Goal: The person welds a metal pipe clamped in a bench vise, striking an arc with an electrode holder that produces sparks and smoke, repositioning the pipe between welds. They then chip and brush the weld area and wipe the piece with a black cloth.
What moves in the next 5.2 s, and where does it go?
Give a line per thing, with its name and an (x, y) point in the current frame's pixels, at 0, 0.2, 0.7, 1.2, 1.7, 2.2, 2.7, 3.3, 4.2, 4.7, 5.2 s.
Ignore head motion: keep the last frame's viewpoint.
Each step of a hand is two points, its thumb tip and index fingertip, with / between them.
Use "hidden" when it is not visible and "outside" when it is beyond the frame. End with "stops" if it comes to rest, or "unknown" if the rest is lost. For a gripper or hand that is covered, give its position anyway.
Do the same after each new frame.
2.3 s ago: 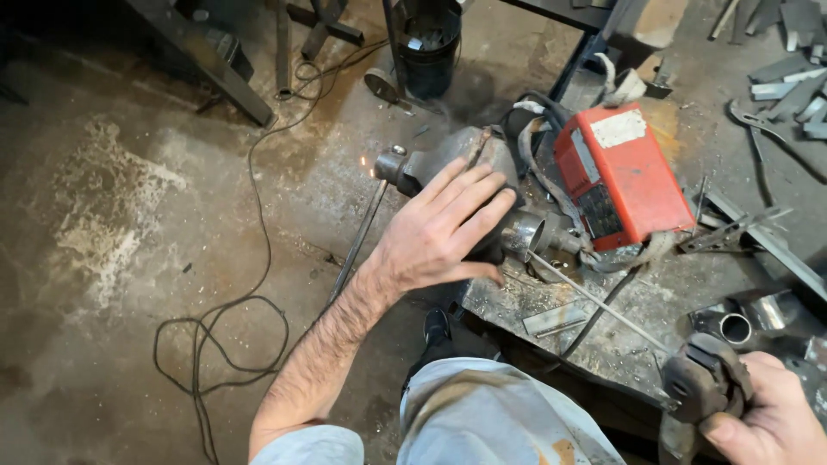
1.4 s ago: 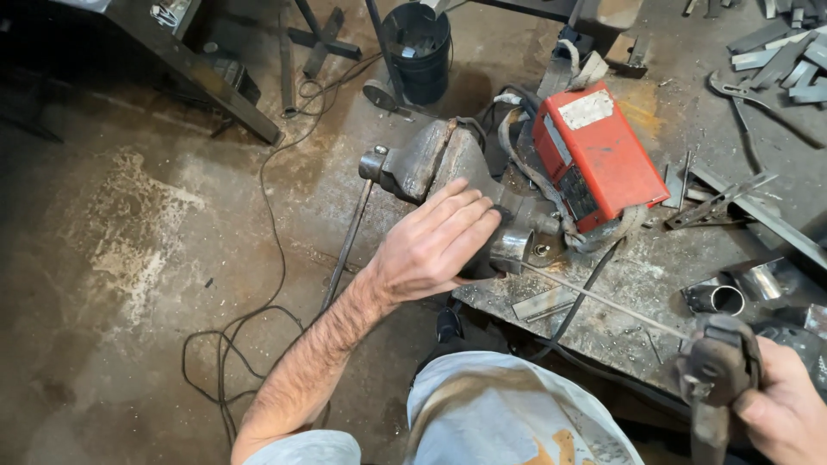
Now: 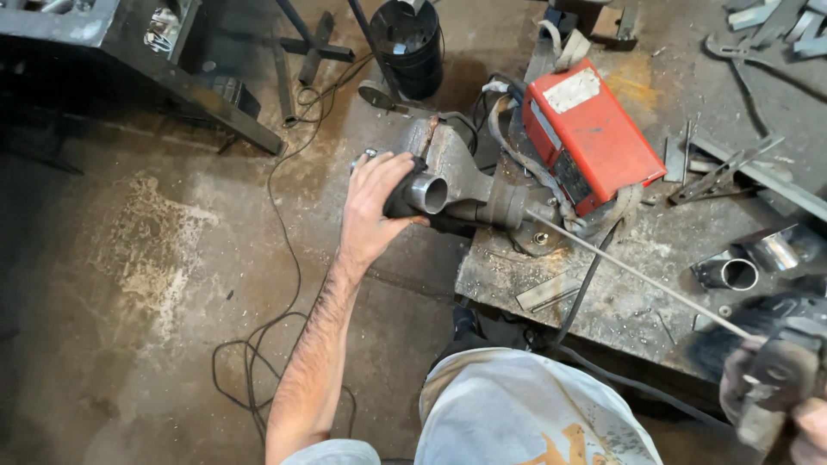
electrode holder with rod: (779, 377) (762, 398) (725, 396) (719, 424) (724, 429) (728, 435) (641, 369) (661, 357) (554, 339) (524, 311) (536, 287)
short steel pipe piece: (426, 194) (408, 186) (407, 194) (408, 190) (411, 185) (406, 186) (420, 182) (424, 189) stops
black cloth: (402, 194) (382, 187) (385, 192) (384, 191) (386, 185) (384, 189) (396, 187) stops
left hand: (426, 223)/(407, 164) (417, 217)/(391, 160) (408, 215)/(386, 165) (394, 220)/(386, 155) (396, 219)/(393, 151) (397, 229)/(388, 149) (410, 219)/(394, 139) (424, 234)/(398, 153) (425, 233)/(403, 147) (430, 228)/(396, 146) (425, 235)/(400, 147)
right hand: outside/(784, 351) (793, 428)/(751, 367) (747, 425)/(711, 376) (742, 444)/(698, 404) (743, 452)/(700, 411) (713, 444)/(710, 415) (621, 373)/(657, 371) (641, 367)/(681, 369) (544, 359)/(554, 324) (517, 332)/(530, 298) (533, 309)/(534, 281)

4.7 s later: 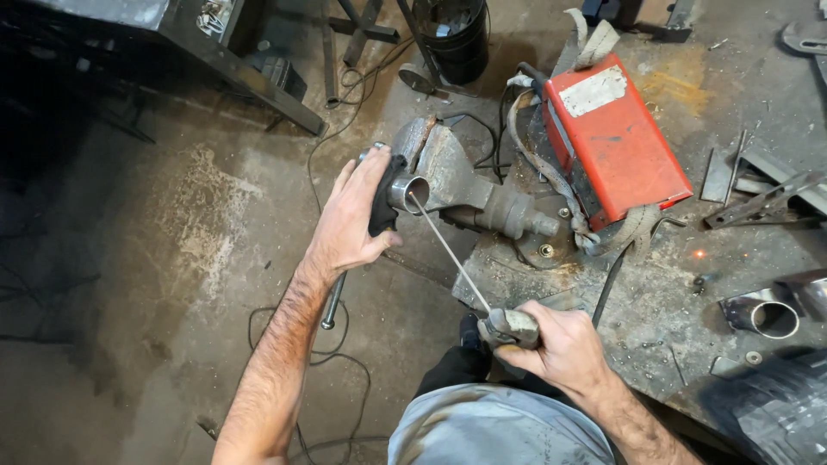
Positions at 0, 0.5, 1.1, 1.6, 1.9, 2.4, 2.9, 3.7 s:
electrode holder with rod: (510, 329) (526, 306) (521, 290) (519, 287) (516, 286) (522, 276) (518, 273) (706, 414)
right hand: (500, 350)/(518, 317) (519, 329)/(525, 299) (516, 314)/(520, 281) (510, 306)/(511, 275) (500, 298)/(505, 271) (514, 287)/(523, 271) (508, 284)/(525, 272) (711, 464)/(699, 431)

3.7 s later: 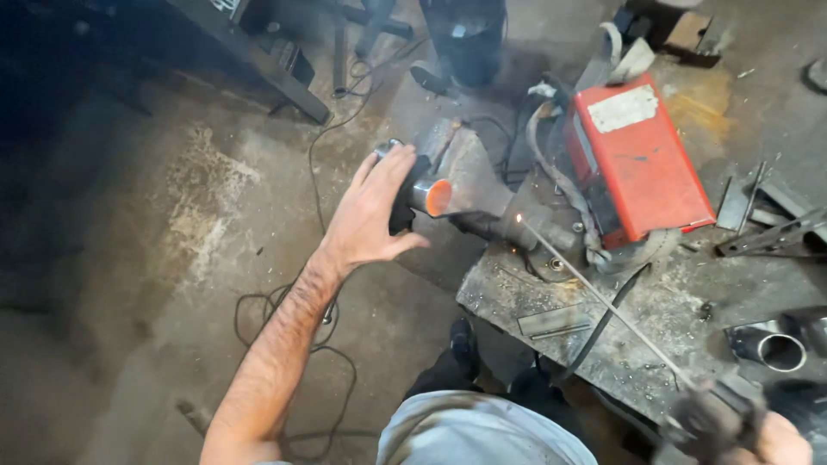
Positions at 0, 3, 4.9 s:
electrode holder with rod: (708, 420) outside outside
short steel pipe piece: (432, 196) (471, 390) (451, 250)
black cloth: (406, 196) (433, 375) (452, 322)
left hand: (429, 243)/(413, 152) (472, 410)/(426, 338) (411, 282)/(480, 266)
right hand: outside/(700, 435) outside outside

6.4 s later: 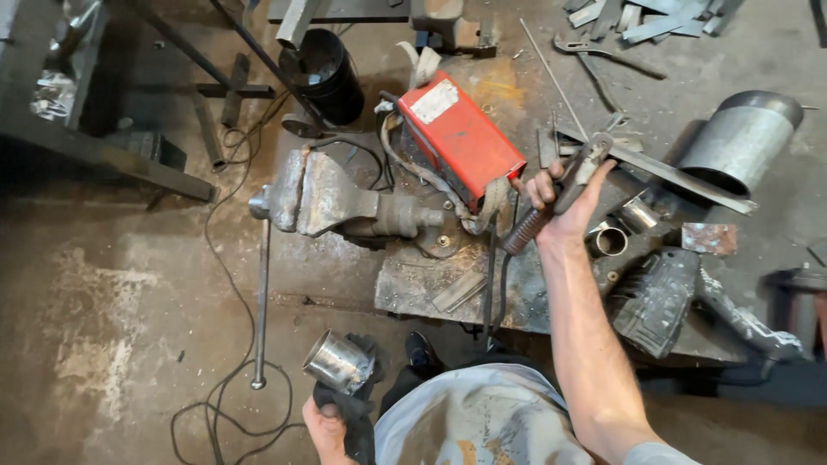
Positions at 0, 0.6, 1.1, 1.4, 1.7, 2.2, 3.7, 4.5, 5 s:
electrode holder with rod: (562, 191) (626, 216) (552, 164) (542, 239) stops
short steel pipe piece: (339, 362) (394, 328) (406, 341) (451, 332) (531, 305) (579, 285) (623, 289) stops
black cloth: (351, 403) (400, 377) (411, 388) (441, 377) (508, 348) (542, 311) (572, 299) (575, 294) (557, 285)
left hand: (329, 406)/(346, 399) (379, 371)/(391, 346) (400, 385)/(403, 359) (445, 367)/(433, 343) (515, 340)/(506, 316) (561, 313)/(544, 269) (563, 295)/(572, 261) (565, 290)/(565, 265) (544, 282)/(540, 255)
right hand: (618, 164)/(562, 170) (688, 190)/(626, 196) (544, 188)/(572, 169) (591, 326)/(608, 309) (655, 425)/(679, 417) outside outside outside outside

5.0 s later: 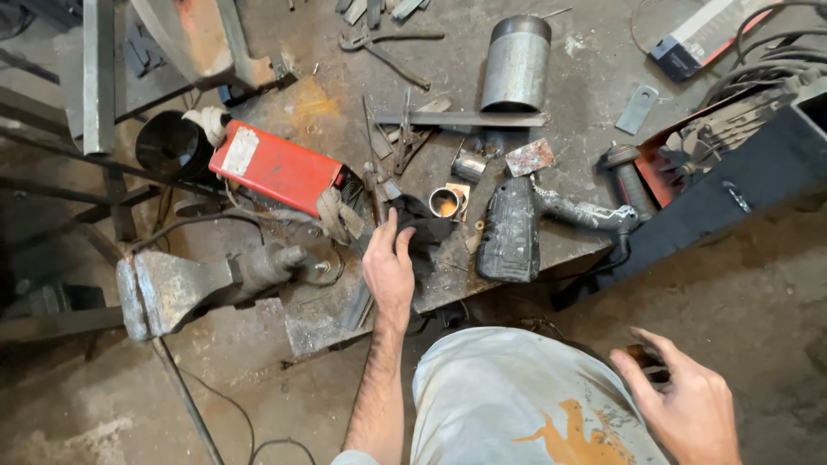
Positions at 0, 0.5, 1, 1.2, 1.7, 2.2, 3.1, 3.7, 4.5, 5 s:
black cloth: (420, 226) (478, 277) (473, 273) (460, 283) (397, 248) (421, 253) (444, 266) (439, 281) (446, 269) (434, 255)
locking pliers: (406, 137) (406, 137) (406, 137) (406, 137) (406, 137) (406, 137) (406, 137) (406, 137) (393, 101) (527, 66)
left hand: (407, 229)/(393, 208) (455, 275)/(442, 244) (422, 305)/(410, 285) (396, 310)/(378, 303) (376, 315)/(373, 305) (430, 327)/(429, 322) (472, 331)/(456, 328) (436, 322)/(442, 306) (443, 317)/(446, 305) (439, 299)/(441, 286)
right hand: (618, 358)/(641, 332) (521, 319)/(525, 276) (523, 243)/(526, 237) (515, 231)/(517, 216) (499, 257)/(509, 224) (486, 257)/(551, 200) (487, 288)/(478, 291) (533, 196)/(555, 194) (432, 77)/(419, 75) (550, 78)/(548, 91)

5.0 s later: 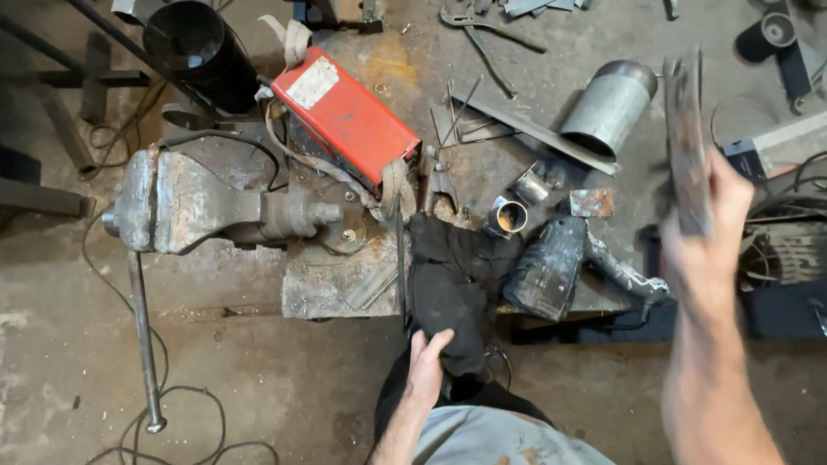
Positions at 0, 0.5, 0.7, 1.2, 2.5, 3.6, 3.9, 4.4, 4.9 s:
short steel pipe piece: (509, 217) (509, 217) (509, 217) (505, 227) (457, 273) (458, 285) stops
short steel pipe piece: hidden hidden hidden hidden (503, 225) (493, 192) (475, 192) (466, 226) (470, 253)
black cloth: (452, 284) (452, 282) (452, 284) (450, 287) (447, 297) stops
locking pliers: (689, 149) (566, 300) (548, 277) (535, 263) (515, 262) (540, 217) (540, 214) (529, 220) (520, 245)
left hand: (447, 331)/(448, 317) (447, 323)/(447, 311) (448, 324)/(447, 312) (449, 329)/(449, 316) (431, 322)/(438, 309) (433, 317)/(440, 307) (435, 313)/(439, 304) (431, 314)/(437, 305) (430, 312)/(433, 310)
right hand: (672, 163)/(658, 173) (573, 335)/(590, 291) (568, 300)/(589, 239) (556, 278)/(558, 232) (538, 270)/(561, 237) (549, 198)/(561, 222) (562, 210)/(571, 221) (536, 219)/(564, 208) (538, 241)/(576, 226)

